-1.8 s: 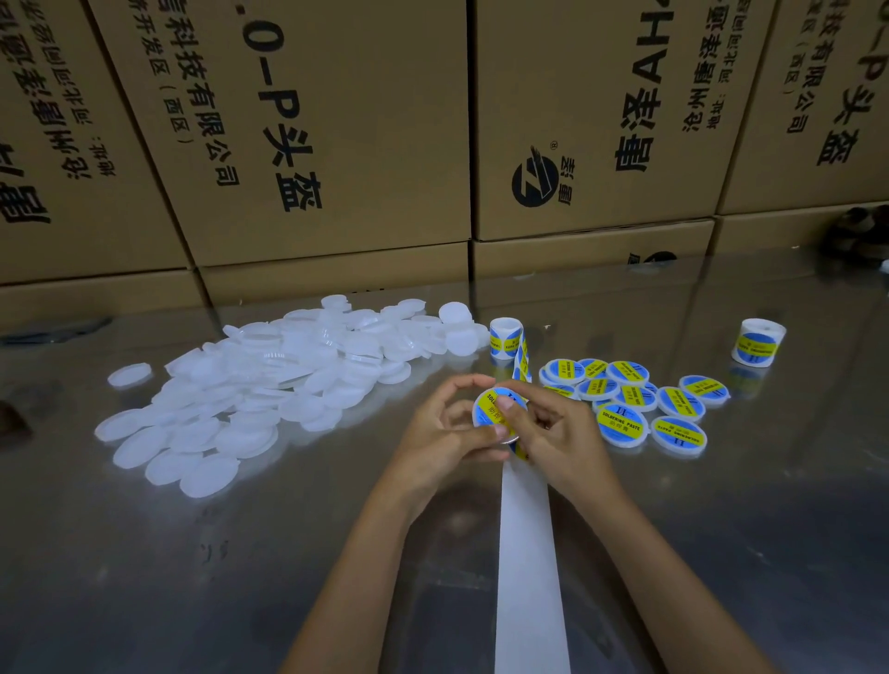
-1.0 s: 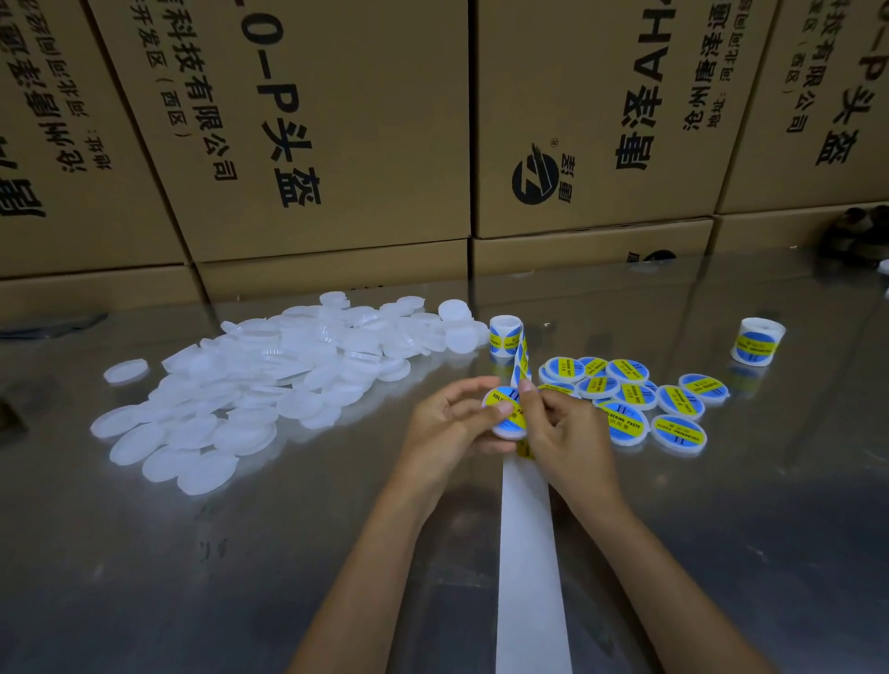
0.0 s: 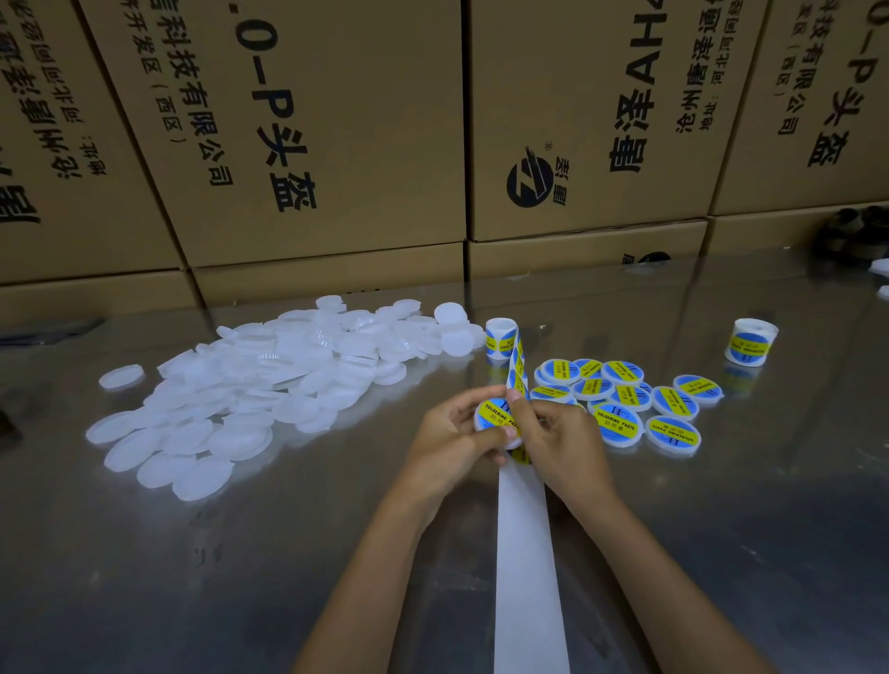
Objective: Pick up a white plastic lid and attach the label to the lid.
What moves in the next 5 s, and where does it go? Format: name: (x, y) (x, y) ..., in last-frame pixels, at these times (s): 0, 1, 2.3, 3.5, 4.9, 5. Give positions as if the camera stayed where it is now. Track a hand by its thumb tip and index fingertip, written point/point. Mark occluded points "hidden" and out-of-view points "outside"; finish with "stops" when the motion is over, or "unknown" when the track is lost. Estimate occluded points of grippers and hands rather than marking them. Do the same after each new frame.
white plastic lid with label: (497, 422) (602, 397) stops
white plastic lid: hidden hidden hidden (474, 403) (488, 399) (497, 400)
round blue and yellow label: hidden (518, 444) (518, 444) (502, 467) (511, 395) (509, 396)
label roll with long backing strip: (522, 493) (522, 493) (519, 479) (504, 502) (538, 499) (538, 499)
left hand: (510, 429)/(510, 390) (448, 420)/(464, 404) (399, 332)/(415, 330) (466, 407)/(479, 394) (481, 404)/(489, 372) (483, 404)/(499, 374)
right hand: (512, 390)/(533, 443) (595, 394)/(564, 400) (517, 382)/(516, 417) (500, 465)/(497, 429) (504, 400)/(516, 377) (501, 401)/(514, 381)

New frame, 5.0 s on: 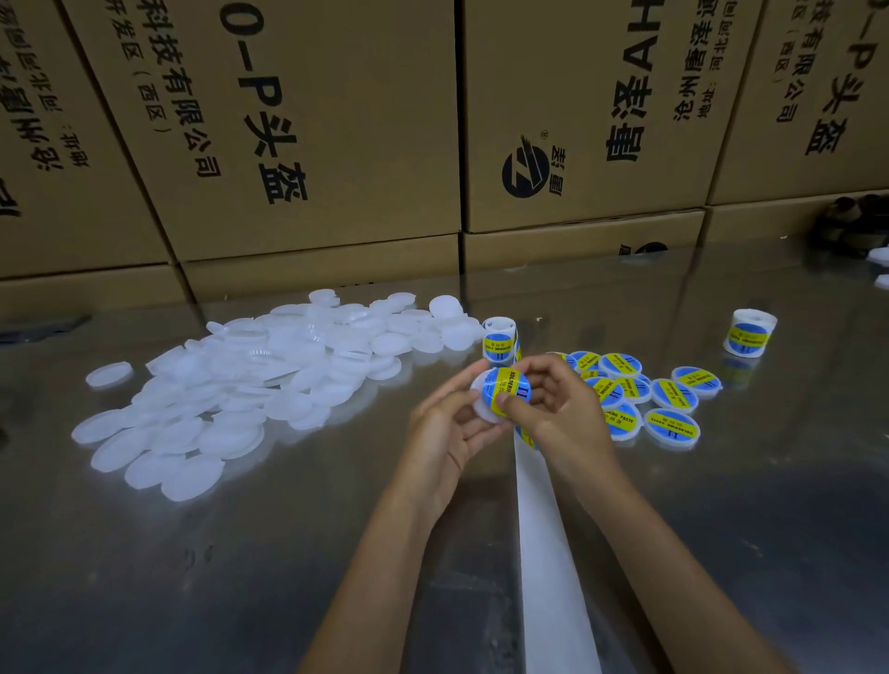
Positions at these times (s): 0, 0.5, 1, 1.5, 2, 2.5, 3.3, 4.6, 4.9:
white plastic lid: (493, 395) (502, 397) (495, 395) (511, 392) (511, 404) (483, 394) (498, 410) (480, 403) (486, 409)
round blue and yellow label: (506, 391) (505, 397) (494, 394) (513, 392) (510, 404) (484, 393) (499, 410) (480, 403) (486, 409)
left hand: (479, 399)/(495, 368) (489, 401)/(501, 365) (483, 394)/(493, 364) (486, 380)/(507, 365) (506, 407)/(509, 375) (487, 397)/(473, 379) (507, 416)/(499, 374) (470, 395)/(472, 374) (473, 395)/(481, 379)
right hand: (498, 396)/(511, 375) (494, 400)/(508, 380) (485, 398)/(520, 356) (484, 391)/(505, 403) (525, 375)/(517, 420) (498, 377)/(487, 393) (515, 377)/(534, 430) (482, 397)/(477, 401) (506, 383)/(535, 433)

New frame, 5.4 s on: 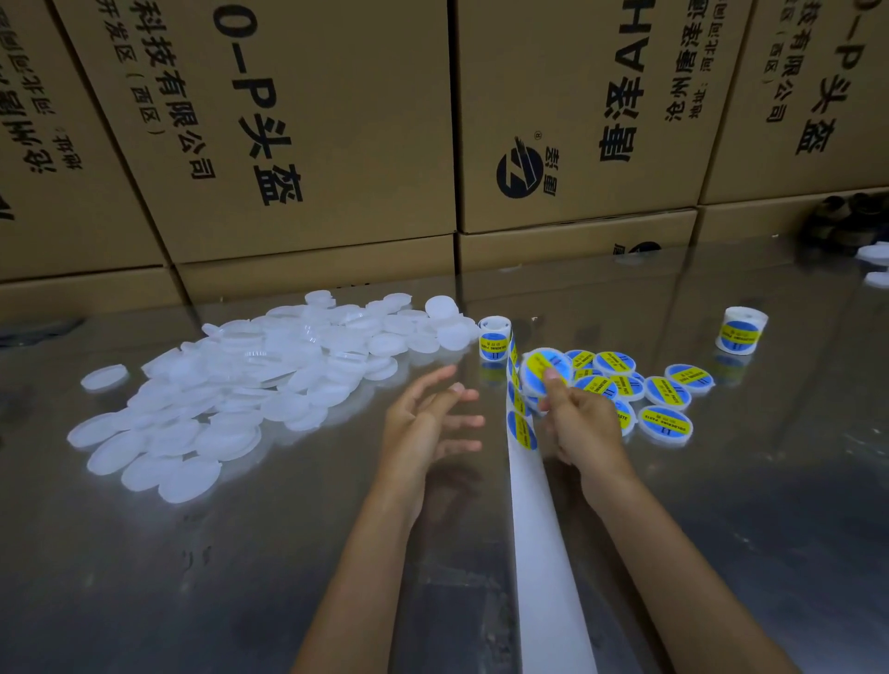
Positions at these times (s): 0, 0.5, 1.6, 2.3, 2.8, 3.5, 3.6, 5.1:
white plastic lid: (546, 371) (605, 379) stops
white plastic lid: hidden hidden hidden (490, 368) (457, 393) (453, 402) (451, 403) (479, 401)
round blue and yellow label: (546, 371) (605, 379) stops
round blue and yellow label: (521, 429) (521, 429) (521, 429) (521, 429) (513, 436) (488, 465) (488, 465) (494, 397)
label roll with long backing strip: (531, 493) (531, 493) (527, 474) (529, 486) (523, 485) (488, 503) (488, 504) (569, 515)
left hand: (461, 385)/(459, 365) (445, 402)/(454, 385) (347, 344)/(342, 337) (476, 386)/(470, 345) (454, 393)/(457, 375) (447, 399)/(457, 391) (445, 401)/(453, 393) (465, 406)/(479, 374)
right hand: (549, 370)/(539, 410) (577, 394)/(572, 395) (518, 378)/(516, 395) (505, 366)/(489, 384) (507, 433)/(505, 406) (486, 456)/(482, 425) (484, 457)/(483, 431) (484, 403)/(501, 382)

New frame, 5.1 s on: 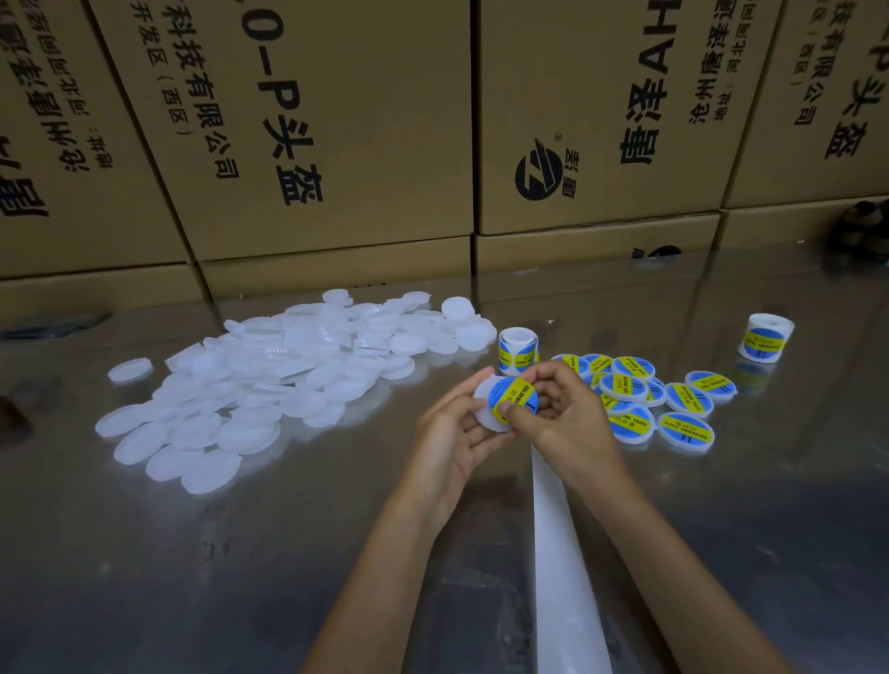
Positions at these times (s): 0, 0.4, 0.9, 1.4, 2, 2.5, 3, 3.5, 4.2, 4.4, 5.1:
white plastic lid: (496, 403) (503, 403) (505, 403) (505, 407) (491, 411) (504, 405) (501, 394) (517, 408) (491, 388) (496, 388) (492, 400)
round blue and yellow label: (513, 399) (508, 402) (507, 403) (506, 407) (491, 411) (504, 405) (501, 394) (517, 408) (491, 388) (496, 388) (492, 400)
left hand: (482, 407)/(497, 375) (491, 411)/(510, 376) (493, 408)/(509, 371) (498, 410)/(514, 376) (480, 385)/(463, 401) (491, 395)/(490, 379) (499, 399)/(487, 401) (503, 401)/(510, 414) (490, 384)/(485, 382) (479, 375)/(488, 382) (475, 376)/(485, 385)
right hand: (501, 405)/(519, 384) (493, 409)/(513, 388) (490, 406)/(512, 388) (514, 401)/(519, 404) (477, 414)/(480, 387) (500, 392)/(493, 372) (489, 399)/(489, 364) (504, 395)/(495, 380) (501, 389)/(496, 365) (497, 397)/(500, 367) (482, 412)/(487, 381)

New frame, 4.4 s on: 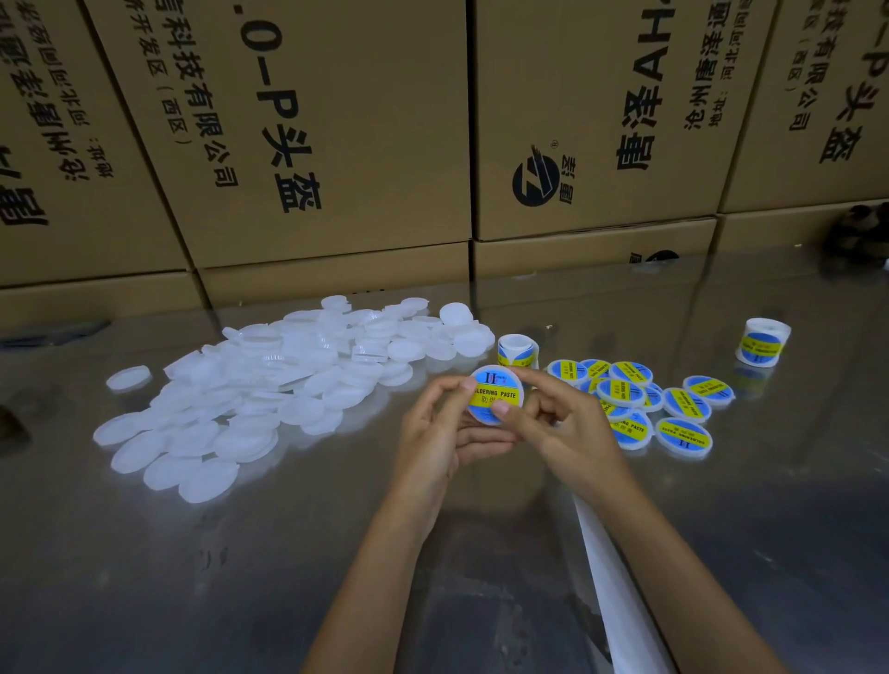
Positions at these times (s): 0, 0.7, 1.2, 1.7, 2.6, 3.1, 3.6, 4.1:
white plastic lid: (493, 395) (489, 406) (487, 420) (491, 404) (611, 382) (632, 379) stops
round blue and yellow label: (493, 395) (489, 406) (487, 420) (491, 404) (611, 381) (632, 378) stops
label roll with long backing strip: (586, 520) (586, 520) (586, 520) (586, 520) (586, 520) (586, 520) (590, 473) (578, 486)
left hand: (475, 382)/(484, 389) (472, 383)/(482, 392) (488, 390)/(499, 401) (506, 417)/(501, 382) (490, 416)/(495, 396) (435, 415)/(446, 393) (435, 360)/(442, 338) (442, 360)/(442, 362)
right hand: (494, 403)/(496, 374) (479, 419)/(483, 388) (502, 401)/(479, 390) (507, 394)/(495, 381) (628, 393)/(641, 383) (574, 399)/(564, 390) (569, 389)/(562, 396) (547, 409)/(534, 412)

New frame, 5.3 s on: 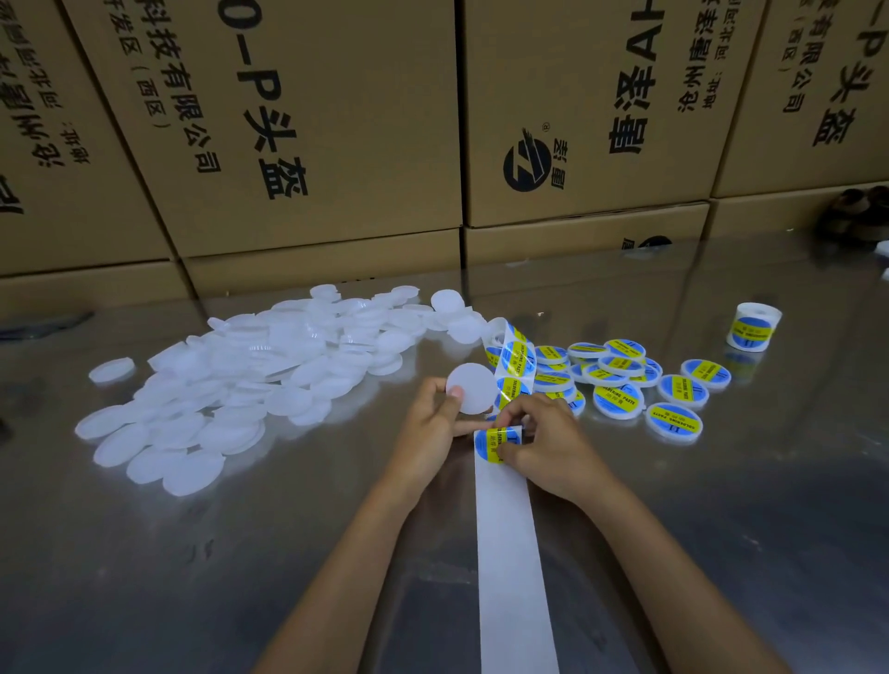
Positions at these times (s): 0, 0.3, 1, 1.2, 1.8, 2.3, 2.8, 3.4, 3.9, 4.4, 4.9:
white plastic lid: (471, 388) (472, 383) (462, 375) (476, 376) (498, 384) (502, 387) (493, 375) (488, 395) (484, 397) (476, 402) (492, 406)
round blue and yellow label: (497, 445) (504, 431) (508, 390) (508, 386) (506, 384) (508, 387) (493, 375) (488, 395) (484, 397) (476, 402) (492, 406)
left hand: (458, 387)/(467, 394) (459, 383)/(469, 390) (448, 381)/(457, 383) (466, 388)/(473, 380) (489, 395)/(497, 387) (492, 399)/(501, 388) (485, 383)/(501, 381) (492, 395)/(474, 372) (476, 381)/(467, 377) (478, 388)/(473, 375) (472, 411)/(494, 377)
right hand: (498, 443)/(496, 426) (497, 430)/(496, 419) (508, 391)/(516, 373) (504, 385)/(515, 366) (498, 385)/(512, 364) (498, 386)/(511, 369) (498, 370)/(511, 380) (509, 368)/(488, 368) (488, 384)/(484, 372) (496, 375)/(473, 394) (486, 379)/(489, 380)

